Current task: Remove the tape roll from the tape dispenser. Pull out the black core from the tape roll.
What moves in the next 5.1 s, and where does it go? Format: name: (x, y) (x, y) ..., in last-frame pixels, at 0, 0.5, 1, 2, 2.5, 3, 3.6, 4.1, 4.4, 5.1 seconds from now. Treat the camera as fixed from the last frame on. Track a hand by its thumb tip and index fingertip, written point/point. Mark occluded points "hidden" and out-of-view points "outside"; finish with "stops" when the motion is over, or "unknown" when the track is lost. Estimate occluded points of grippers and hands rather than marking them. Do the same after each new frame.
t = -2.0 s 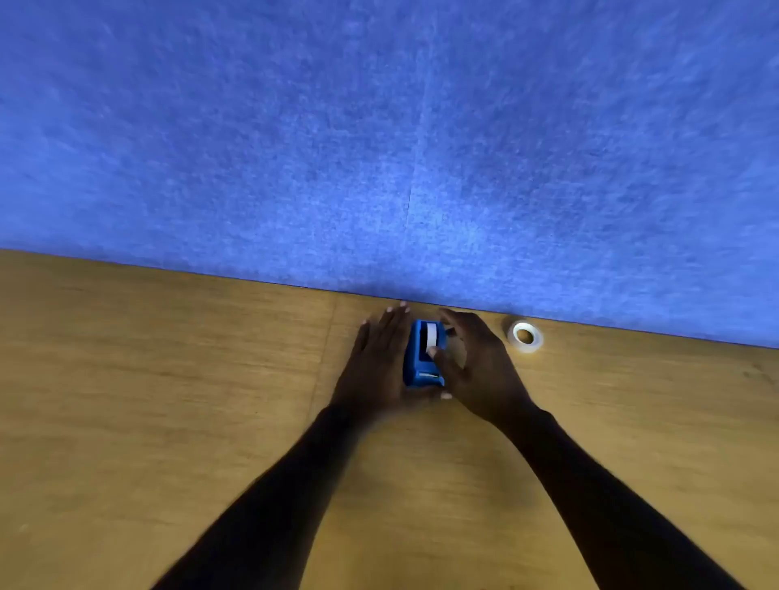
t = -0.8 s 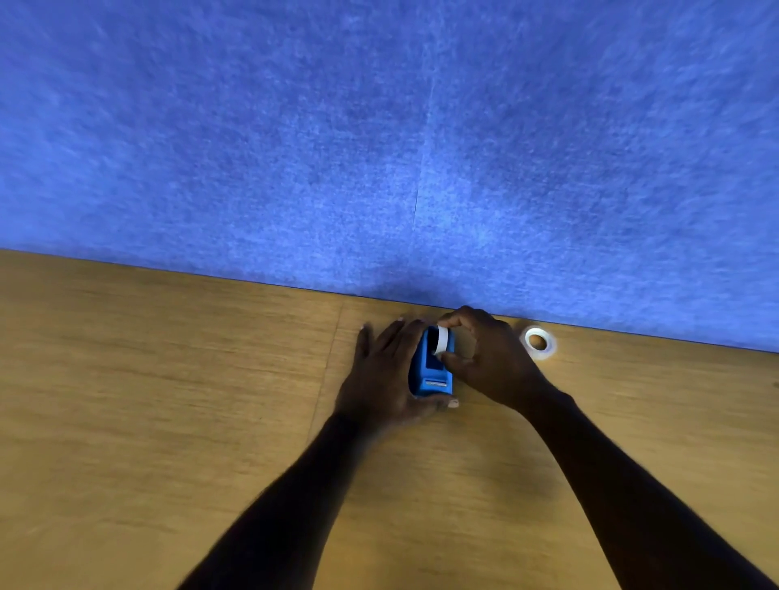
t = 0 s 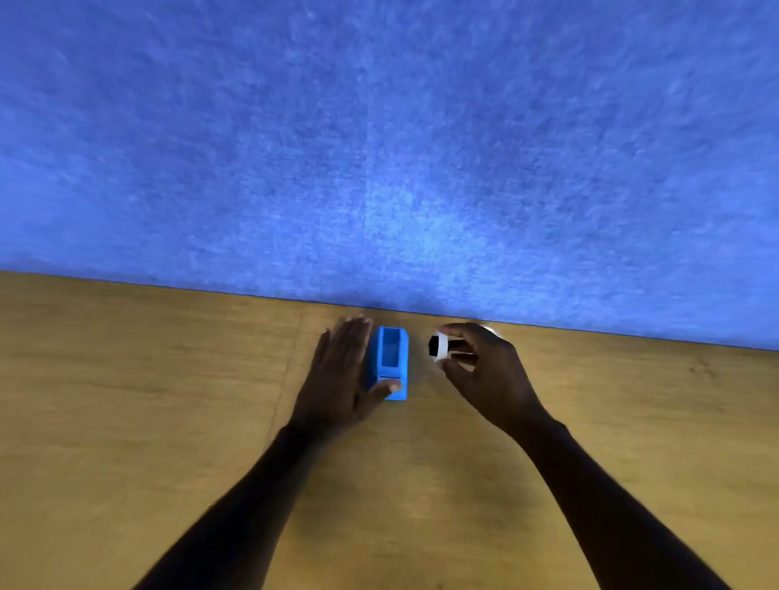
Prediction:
small white tape roll: (442, 347) (490, 329) (553, 292) (658, 257) (674, 244) (666, 256) (672, 255) (670, 260) (671, 270) (664, 272)
black plastic core: (433, 347) (479, 328) (551, 300) (651, 267) (664, 252) (660, 264) (663, 263) (663, 268) (664, 280) (655, 274)
left hand: (398, 371)/(365, 321) (471, 328)/(478, 298) (535, 299)/(538, 265) (618, 265)/(634, 222) (641, 258)/(656, 206) (638, 266)/(657, 224) (631, 255)/(660, 219) (641, 272)/(622, 229) (640, 286)/(632, 241) (618, 266)/(630, 238)
right hand: (440, 360)/(438, 328) (493, 346)/(477, 300) (563, 312)/(546, 285) (654, 269)/(636, 255) (656, 269)/(648, 246) (654, 276)/(644, 263) (673, 252)/(642, 242) (658, 284)/(648, 263) (662, 289)/(651, 272) (666, 272)/(660, 242)

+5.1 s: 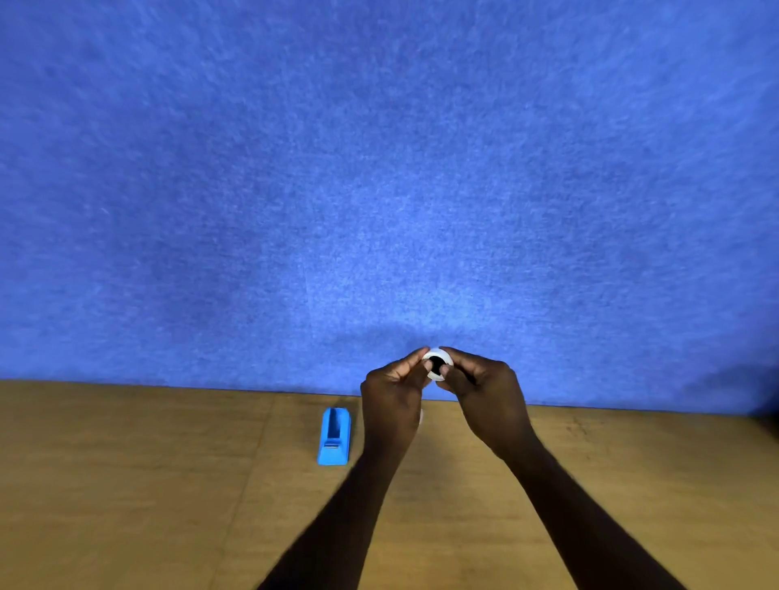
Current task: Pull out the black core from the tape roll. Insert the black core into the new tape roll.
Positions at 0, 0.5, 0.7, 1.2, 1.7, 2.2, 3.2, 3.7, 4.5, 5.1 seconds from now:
small white tape roll: (438, 364) (430, 363) (425, 370) (409, 377) hidden hidden hidden (390, 417) stops
black plastic core: (437, 365) (429, 365) (424, 371) (430, 380) (453, 404) (459, 413) (433, 365) (411, 350) hidden hidden
larger white tape roll: (416, 414) (416, 414) (416, 414) (416, 414) (416, 414) (416, 414) (421, 363) (398, 346) (410, 355) (401, 357)
left hand: (425, 361)/(428, 346) (437, 370)/(433, 347) (429, 380)/(432, 362) (419, 385)/(413, 369) (393, 418)/(390, 393) (405, 418)/(392, 401) (427, 375)/(432, 360) (409, 352)/(409, 338) (398, 362)/(409, 349) (391, 360)/(399, 345)
right hand: (443, 364)/(426, 351) (447, 361)/(428, 362) (439, 369)/(431, 356) (437, 381)/(429, 372) (458, 407)/(455, 398) (465, 415)/(462, 407) (438, 368)/(435, 357) (416, 355)/(412, 340) (422, 358)/(414, 345) (411, 360)/(402, 348)

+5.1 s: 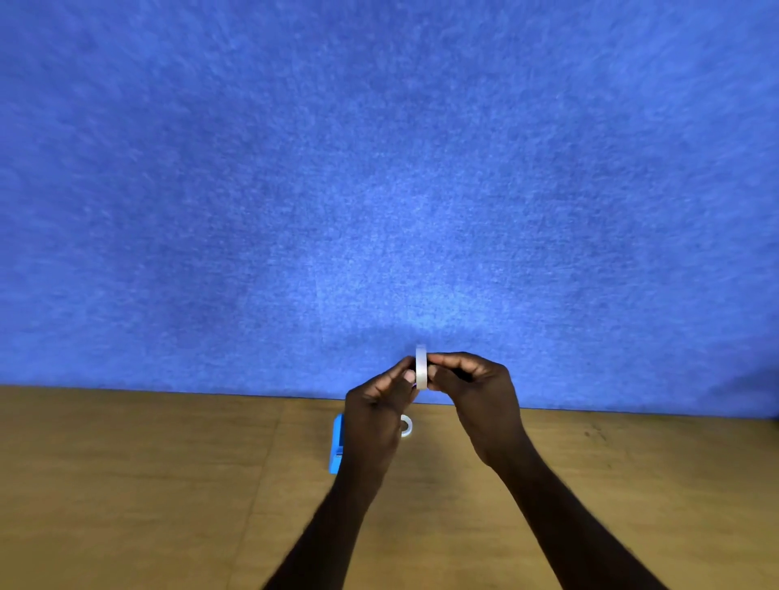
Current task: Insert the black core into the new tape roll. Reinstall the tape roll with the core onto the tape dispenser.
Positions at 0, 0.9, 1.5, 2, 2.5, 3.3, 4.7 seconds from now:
black plastic core: hidden hidden (344, 403) (351, 406) (346, 414) (343, 422) (344, 426)
larger white tape roll: (421, 367) (383, 379) (333, 403) (351, 406) (347, 413) (344, 421) (345, 425)
left hand: (410, 371)/(418, 354) (388, 388)/(391, 368) (337, 409)/(347, 390) (326, 423)/(321, 393) (357, 475)/(330, 399) (356, 466)/(334, 401) (356, 467)/(331, 400)
right hand: (431, 370)/(422, 357) (393, 383)/(386, 376) (344, 408)/(341, 396) (354, 414)/(353, 391) (351, 426)/(349, 396) (348, 434)/(343, 406) (349, 427)/(346, 411)

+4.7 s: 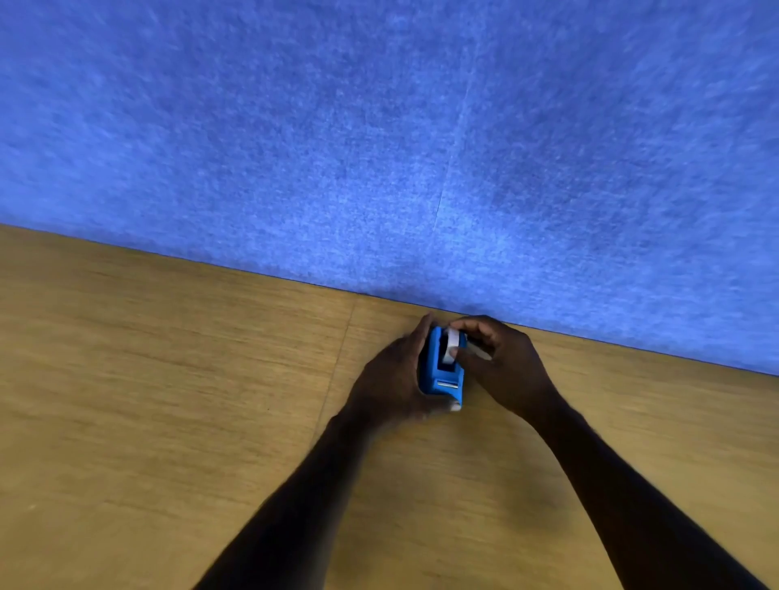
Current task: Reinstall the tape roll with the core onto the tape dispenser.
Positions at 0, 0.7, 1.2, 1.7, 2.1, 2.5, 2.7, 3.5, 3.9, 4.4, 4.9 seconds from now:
left hand: (463, 405)/(429, 308) (451, 348)/(441, 312) (461, 353)/(449, 314) (462, 349)/(453, 323) (462, 357)/(451, 324) (461, 356)/(454, 325) (462, 350)/(454, 326) (461, 355)/(454, 325) (462, 356)/(452, 325) (460, 358)/(454, 327) (428, 351)/(443, 324)
right hand: (451, 349)/(450, 326) (460, 333)/(454, 327) (461, 330)/(455, 329) (459, 329)/(454, 330) (460, 326)/(457, 327) (461, 322)/(458, 325) (462, 321)/(458, 323) (463, 317)/(462, 321) (468, 316)/(464, 321) (466, 318)/(462, 325) (466, 343)/(461, 345)

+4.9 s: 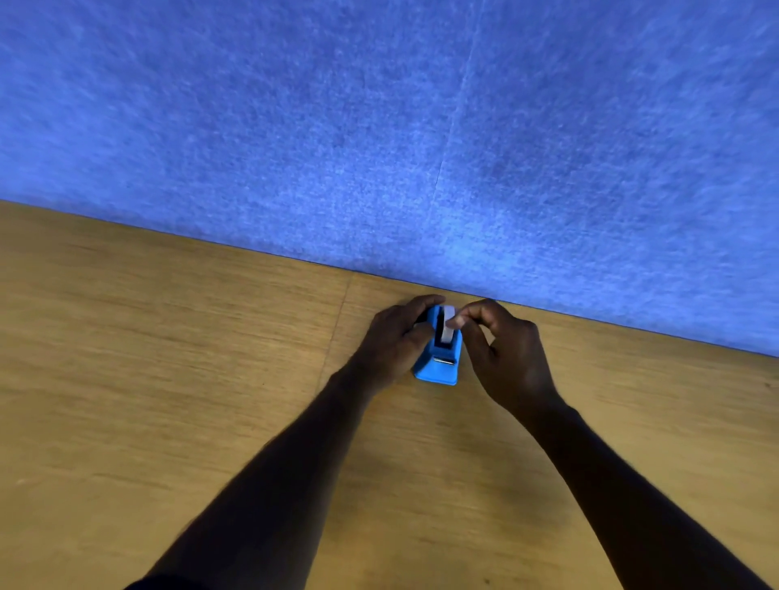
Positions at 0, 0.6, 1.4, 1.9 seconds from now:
right hand: (463, 317)/(457, 319) (450, 356)/(448, 360) (443, 379)/(443, 362) (444, 381)/(442, 362)

